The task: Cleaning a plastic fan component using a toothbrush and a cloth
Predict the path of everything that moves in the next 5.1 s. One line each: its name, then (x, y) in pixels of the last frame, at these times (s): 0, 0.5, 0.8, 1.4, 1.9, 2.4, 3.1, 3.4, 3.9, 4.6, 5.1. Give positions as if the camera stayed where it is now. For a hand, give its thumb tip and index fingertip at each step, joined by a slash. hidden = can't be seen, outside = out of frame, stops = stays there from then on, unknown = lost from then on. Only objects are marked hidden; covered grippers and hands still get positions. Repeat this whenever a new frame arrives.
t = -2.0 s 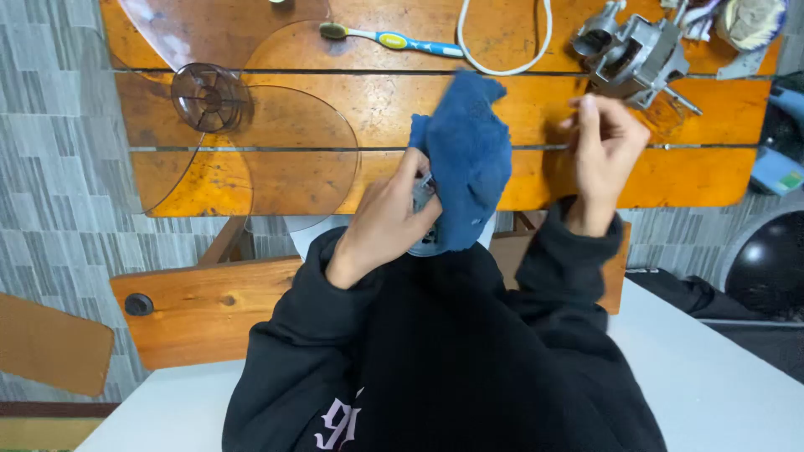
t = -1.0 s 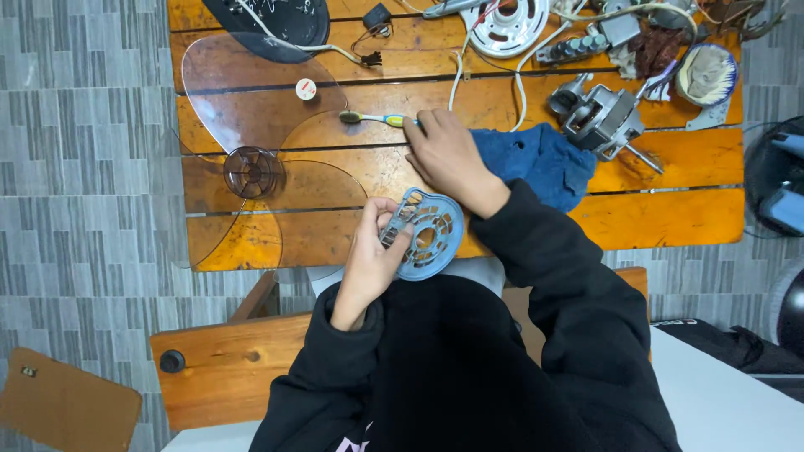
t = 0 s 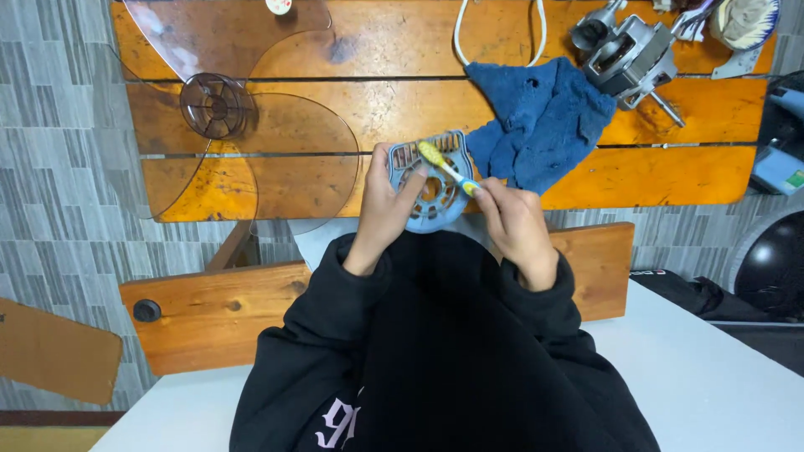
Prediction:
light blue plastic fan motor cover: (431, 183) (429, 166) stops
blue and yellow toothbrush: (467, 186) (457, 174) (463, 166) (454, 163) (450, 159) (462, 164) (465, 163) (469, 158) (465, 159) (489, 152) (482, 158)
left hand: (422, 168)/(412, 155) (422, 153)/(410, 146) (420, 152)/(403, 142) (414, 148)/(398, 144) (415, 148)/(397, 140) (416, 149)/(399, 145) (415, 150)/(400, 144) (415, 149)/(401, 144) (416, 150)/(398, 137) stops
right hand: (481, 189)/(475, 198) (460, 178)/(479, 200) (469, 172)/(489, 197) (468, 171)/(483, 188) (467, 168)/(491, 188) (483, 175)/(500, 201) (485, 172)/(502, 195) (489, 167)/(510, 190) (485, 170)/(510, 188) (509, 161)/(529, 183) (499, 167)/(521, 185)

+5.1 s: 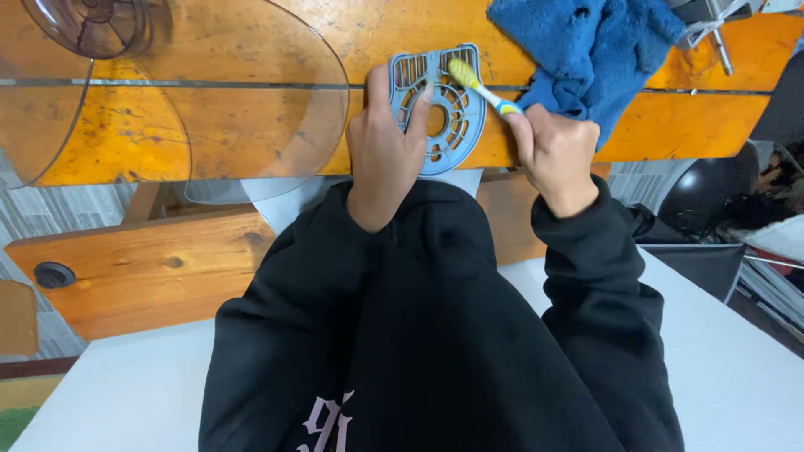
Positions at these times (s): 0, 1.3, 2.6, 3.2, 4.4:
light blue plastic fan motor cover: (437, 110) (444, 113) (449, 116) (451, 119) (455, 98)
blue and yellow toothbrush: (504, 107) (493, 111) (490, 96) (487, 98) (520, 144)
left hand: (430, 93)/(401, 75) (425, 99)/(406, 49) (437, 104)/(413, 81) (440, 104)/(414, 85) (422, 94)/(405, 77)
right hand: (513, 114)/(534, 137) (500, 121)/(526, 144) (493, 104)/(517, 131) (491, 106)/(515, 131) (517, 151)/(510, 127)

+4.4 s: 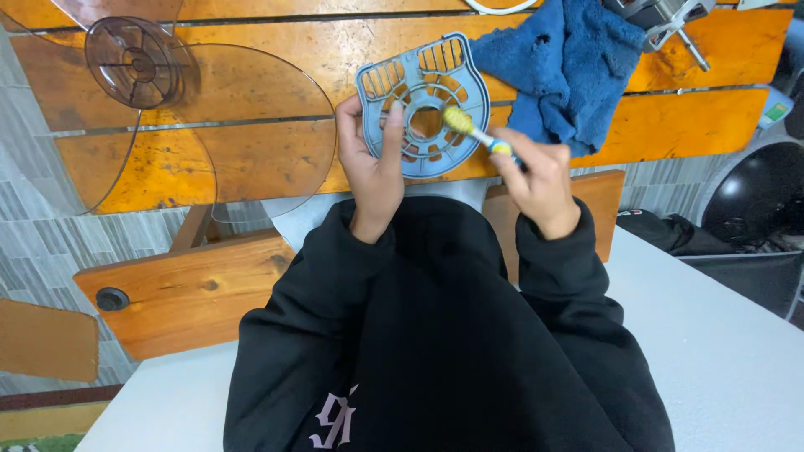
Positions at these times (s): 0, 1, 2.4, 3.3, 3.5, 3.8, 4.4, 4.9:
light blue plastic fan motor cover: (423, 109) (419, 101) (423, 110) (420, 109) (418, 109) (419, 109) (424, 112) (470, 136)
blue and yellow toothbrush: (498, 147) (502, 127) (462, 117) (475, 103) (472, 109) (469, 116) (472, 108) (545, 93)
left hand: (393, 109)/(379, 97) (401, 108)/(382, 91) (405, 111)/(386, 95) (402, 112)/(383, 97) (401, 110)/(379, 96) (398, 109)/(382, 96) (407, 119)/(388, 102) (469, 172)/(475, 179)
right hand: (495, 154)/(487, 133) (494, 137)/(530, 144) (458, 126)/(485, 145) (465, 115)/(493, 135) (463, 118)/(490, 140) (458, 128)/(485, 146) (466, 116)/(489, 143) (559, 119)/(512, 151)

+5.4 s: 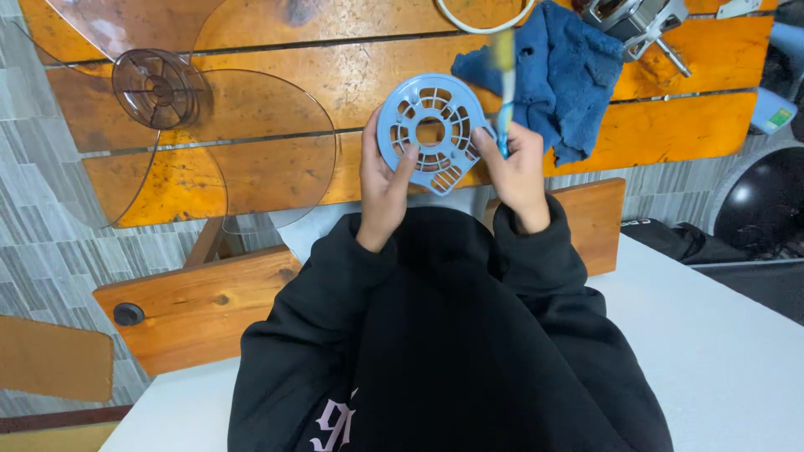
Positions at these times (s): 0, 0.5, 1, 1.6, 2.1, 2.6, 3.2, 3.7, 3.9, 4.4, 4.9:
light blue plastic fan motor cover: (433, 133) (407, 117) (414, 112) (452, 158) (453, 160) (434, 192) (413, 186) (431, 161) (425, 192) (420, 204) (415, 194)
blue and yellow toothbrush: (505, 107) (486, 156) (518, 37) (486, 46) stops
blue cloth: (555, 78) (555, 78) (555, 78) (549, 77) (573, 136) (458, 143) (462, 181) (478, 119) (436, 145) (460, 179) (464, 184)
left hand: (409, 149)/(377, 108) (382, 138)/(341, 105) (409, 139)/(381, 114) (428, 165)/(441, 166) (416, 178)/(445, 166) (436, 186)/(440, 174) (418, 170)/(417, 156) (414, 149)/(413, 131) (395, 156)/(399, 131) (410, 181)/(422, 155) (402, 185)/(417, 168)
right hand: (476, 130)/(486, 154) (483, 161)/(512, 179) (523, 57)/(528, 44) (540, 108)/(556, 90) (588, 139)/(599, 139) (465, 147)/(465, 95) (438, 149)/(449, 156) (459, 158)/(471, 75) (483, 158)/(458, 114) (464, 141)/(465, 150) (473, 155)/(466, 155)

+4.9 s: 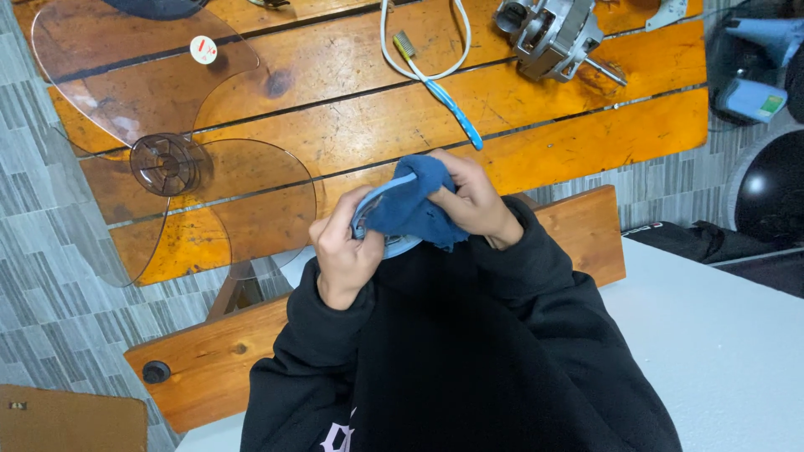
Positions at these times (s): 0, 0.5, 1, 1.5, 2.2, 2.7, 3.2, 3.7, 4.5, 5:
light blue plastic fan motor cover: (382, 220) (385, 220) (392, 232) (390, 235) (396, 220) (396, 214) (390, 212) (393, 199) (383, 186) (390, 190)
blue cloth: (416, 205) (418, 201) (417, 200) (409, 199) (420, 186) (425, 181) (428, 182) (434, 182) (479, 164) (439, 193)
left hand: (371, 214)/(379, 197) (371, 213)/(380, 197) (365, 217)/(382, 192) (367, 206)/(380, 180) (374, 199)/(381, 173) (369, 182)/(376, 165) (371, 179)/(377, 168) (386, 171)/(387, 167) (347, 167)/(349, 160) (375, 181)/(368, 177)
right hand: (417, 179)/(416, 180) (423, 172)/(417, 181) (416, 183)/(417, 177) (408, 177)/(413, 175) (418, 168)/(416, 158) (416, 160)/(421, 165) (415, 161)/(417, 166) (429, 164)/(418, 155) (500, 144)/(488, 132) (448, 179)/(443, 169)

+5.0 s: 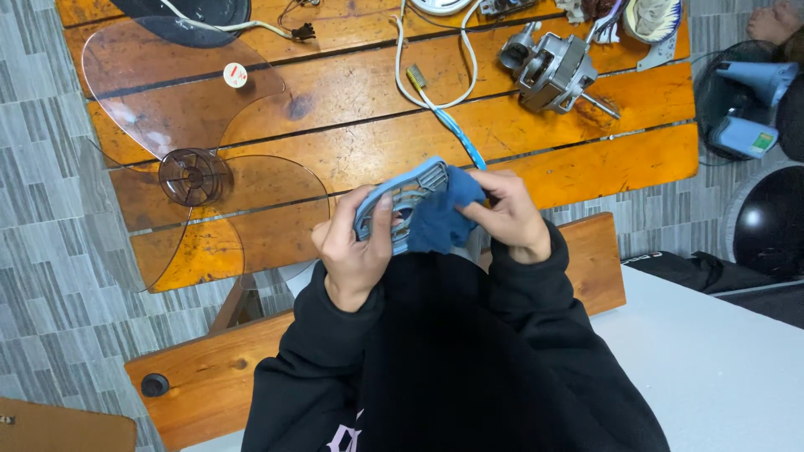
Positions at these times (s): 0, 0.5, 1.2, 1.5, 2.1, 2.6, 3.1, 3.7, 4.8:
light blue plastic fan motor cover: (401, 207) (408, 204) (417, 200) (397, 201) (401, 200) (402, 196) (412, 191) (388, 185) (406, 190)
blue cloth: (445, 213) (443, 200) (444, 198) (436, 204) (434, 201) (438, 201) (444, 200) (436, 190) (447, 181)
left hand: (388, 198)/(381, 195) (393, 208)/(388, 205) (408, 209)/(398, 202) (375, 206)/(370, 199) (385, 207)/(379, 202) (392, 203)/(385, 198) (401, 201)/(393, 195) (375, 197)/(365, 188) (412, 188)/(401, 183)
right hand: (454, 201)/(449, 191) (441, 181)/(446, 183) (459, 175)/(450, 178) (440, 185)/(439, 164) (445, 178)/(441, 172) (457, 175)/(447, 165) (457, 174)/(450, 168) (451, 165)/(447, 157) (447, 151)/(443, 153)

